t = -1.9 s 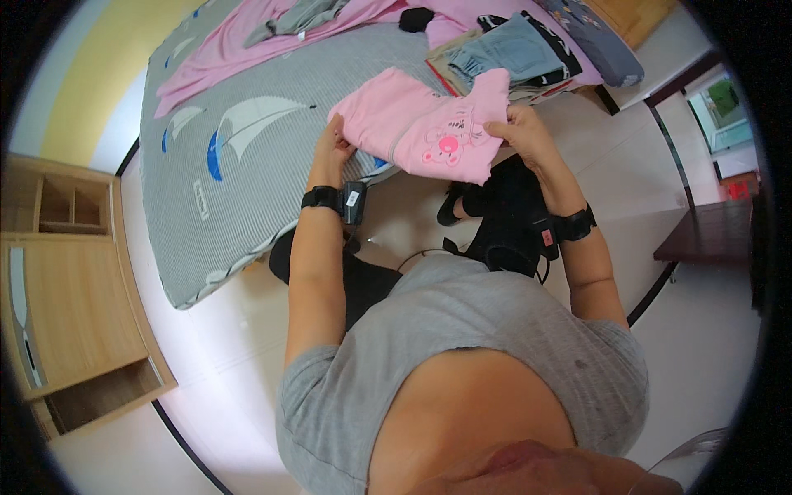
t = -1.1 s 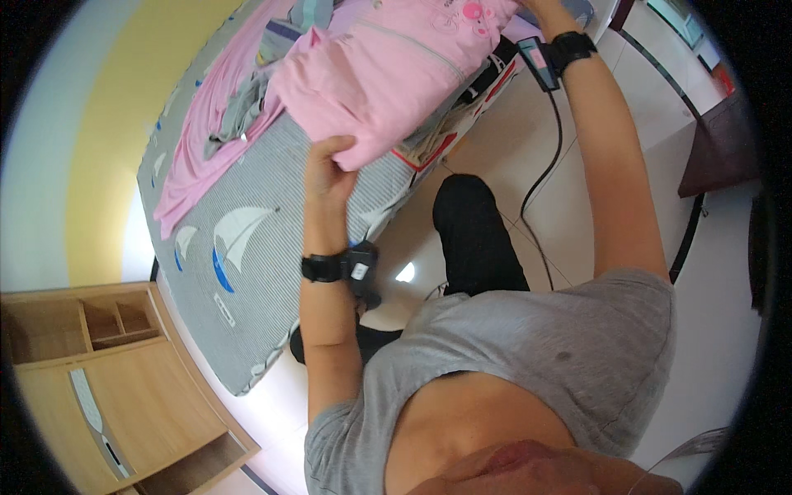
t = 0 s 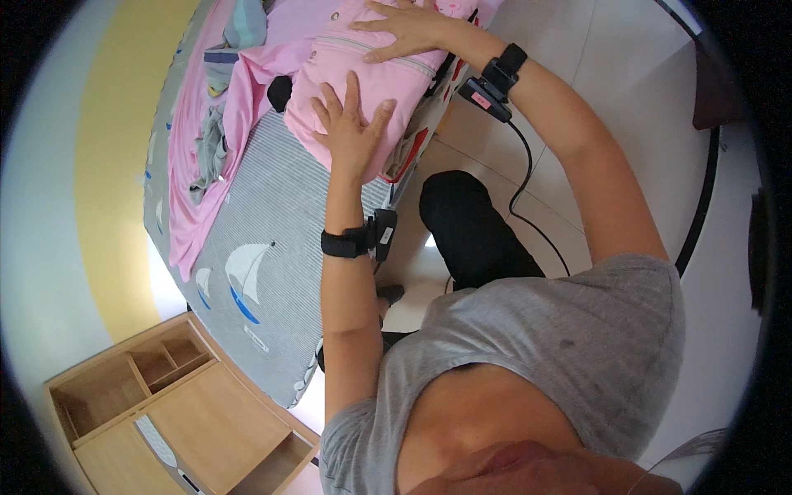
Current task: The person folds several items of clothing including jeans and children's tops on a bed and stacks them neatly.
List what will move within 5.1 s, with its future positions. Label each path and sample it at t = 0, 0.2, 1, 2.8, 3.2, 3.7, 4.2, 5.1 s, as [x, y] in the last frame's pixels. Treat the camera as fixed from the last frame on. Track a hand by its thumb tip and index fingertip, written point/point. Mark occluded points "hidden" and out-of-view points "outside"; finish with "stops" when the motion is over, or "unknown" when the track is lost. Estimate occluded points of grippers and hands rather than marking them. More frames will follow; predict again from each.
grey child's sweatpants: [209, 151] [209, 151] [209, 151] [209, 151] [209, 151] [209, 151] [209, 151] [242, 253]
left hand: [389, 112]/[349, 78] [402, 112]/[355, 79] [392, 127]/[344, 92] [238, 371]/[230, 346] [247, 350]/[246, 329] [252, 270]/[255, 258] [273, 269]/[276, 261] [257, 283]/[267, 265]

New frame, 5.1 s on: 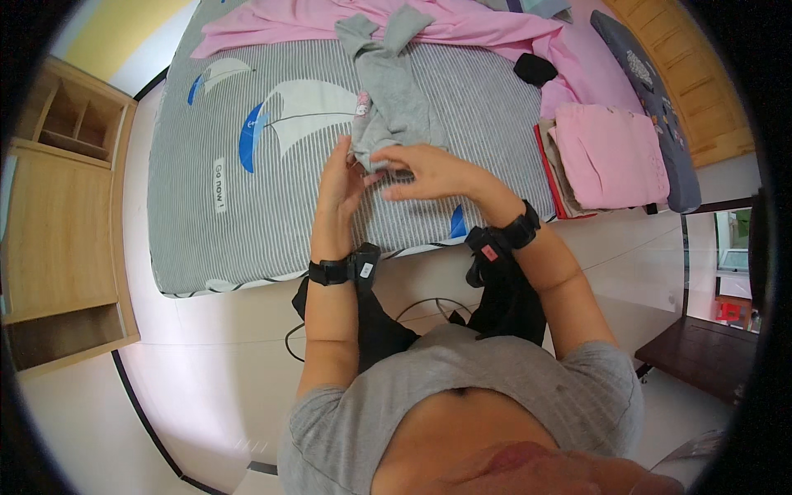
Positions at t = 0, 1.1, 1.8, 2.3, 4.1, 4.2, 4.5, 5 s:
grey child's sweatpants: [394, 99] [419, 148] [424, 177] [421, 178] [410, 175] stops
left hand: [343, 137]/[360, 134] [361, 160]/[351, 149] [355, 187]/[354, 180] [331, 162]/[332, 156] [313, 177]/[304, 160] [311, 178]/[303, 163] [327, 186]/[318, 182] [326, 201]/[320, 184]
right hand: [386, 198]/[376, 158] [486, 167]/[489, 150] [493, 188]/[481, 174] [459, 142]/[456, 122] [464, 116]/[462, 97] [460, 119]/[456, 101] [465, 113]/[466, 96] [479, 105]/[481, 93]

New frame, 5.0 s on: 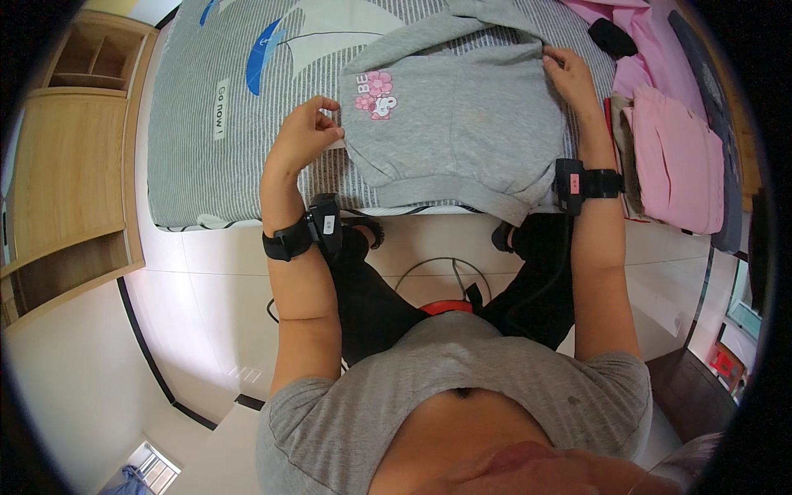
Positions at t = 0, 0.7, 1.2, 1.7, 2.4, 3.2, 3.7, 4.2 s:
grey child's sweatpants: [450, 114] [466, 114] [489, 115] [495, 107] [503, 99] [473, 78] [470, 93] [448, 101]
left hand: [341, 133]/[338, 112] [373, 135]/[348, 91] [401, 137]/[405, 86] [476, 181]/[493, 144] [435, 88]/[439, 76] [358, 78]/[329, 61] [378, 78]/[369, 55] [293, 93]/[251, 70]
right hand: [544, 56]/[547, 44] [548, 107]/[563, 95] [566, 131]/[569, 96] [512, 136]/[529, 98] [529, 175]/[514, 122] [563, 128]/[540, 90] [523, 142]/[525, 105] [577, 80]/[559, 77]

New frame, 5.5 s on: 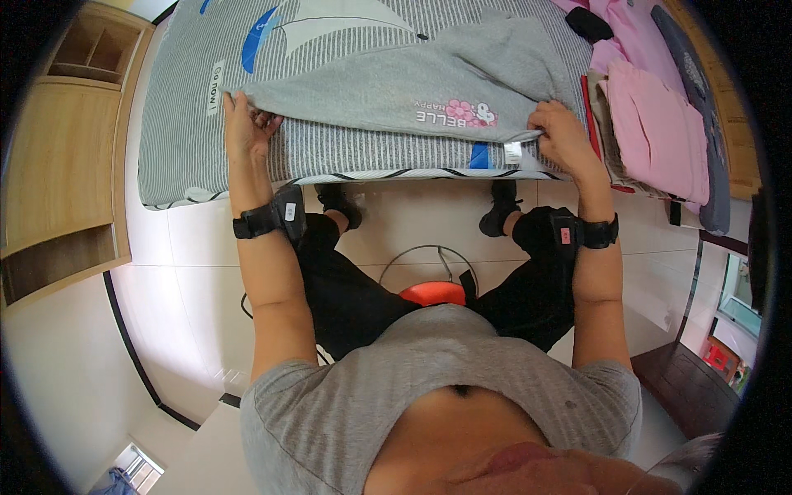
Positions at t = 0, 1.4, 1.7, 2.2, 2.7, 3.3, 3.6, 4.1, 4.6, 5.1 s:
grey child's sweatpants: [415, 87] [409, 98] [408, 99] [396, 103] [405, 103] [415, 100] [424, 98] [426, 92] [408, 107] [424, 111]
left hand: [240, 90]/[233, 95] [241, 114]/[217, 100] [374, 133]/[372, 95] [342, 141]/[319, 92] [329, 143]/[299, 92] [456, 162]/[470, 116] [458, 168]/[475, 124] [434, 163]/[458, 136] [298, 55]/[336, 60] [356, 102]/[337, 75]
right hand: [547, 133]/[536, 125] [492, 131]/[480, 95] [465, 140]/[452, 99] [466, 151]/[453, 99] [464, 147]/[454, 98] [562, 56]/[562, 50] [550, 56]/[547, 51] [559, 42]/[561, 24] [451, 109]/[433, 92] [540, 133]/[536, 106]

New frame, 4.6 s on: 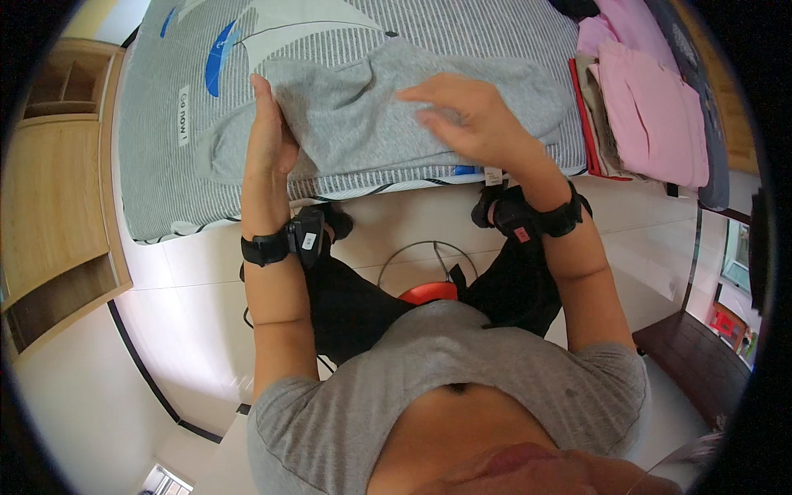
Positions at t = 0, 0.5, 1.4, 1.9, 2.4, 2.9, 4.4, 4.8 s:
grey child's sweatpants: [384, 114] [401, 116] [403, 112] [413, 112] [406, 111] [401, 113] [361, 119] [359, 124]
left hand: [257, 78]/[301, 73] [326, 118]/[304, 89] [267, 123]/[238, 86] [419, 142]/[423, 97] [404, 145]/[409, 96] [406, 135]/[403, 93] [242, 120]/[217, 116] [227, 137]/[217, 138]
right hand: [428, 118]/[406, 101] [528, 129]/[522, 100] [527, 106]/[518, 93] [529, 81]/[534, 66] [532, 83]/[551, 67] [497, 88]/[500, 49] [406, 133]/[399, 90] unknown

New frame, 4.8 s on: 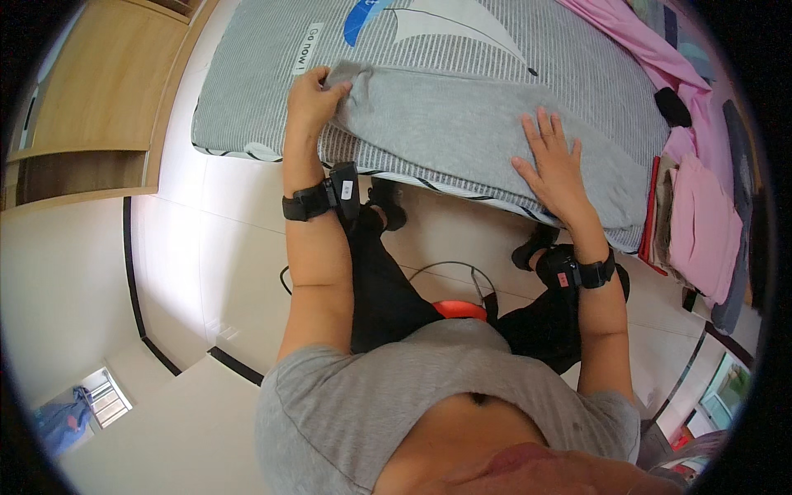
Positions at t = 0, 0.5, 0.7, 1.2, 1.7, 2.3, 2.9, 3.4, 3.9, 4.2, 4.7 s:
left hand: [348, 87]/[334, 83] [333, 88]/[318, 85] [328, 85]/[316, 84] [437, 118]/[438, 99] [408, 92]/[400, 65] [348, 94]/[316, 75] [331, 79]/[316, 78] [384, 88]/[381, 70] [397, 108]/[390, 80] [417, 107]/[415, 79] unknown

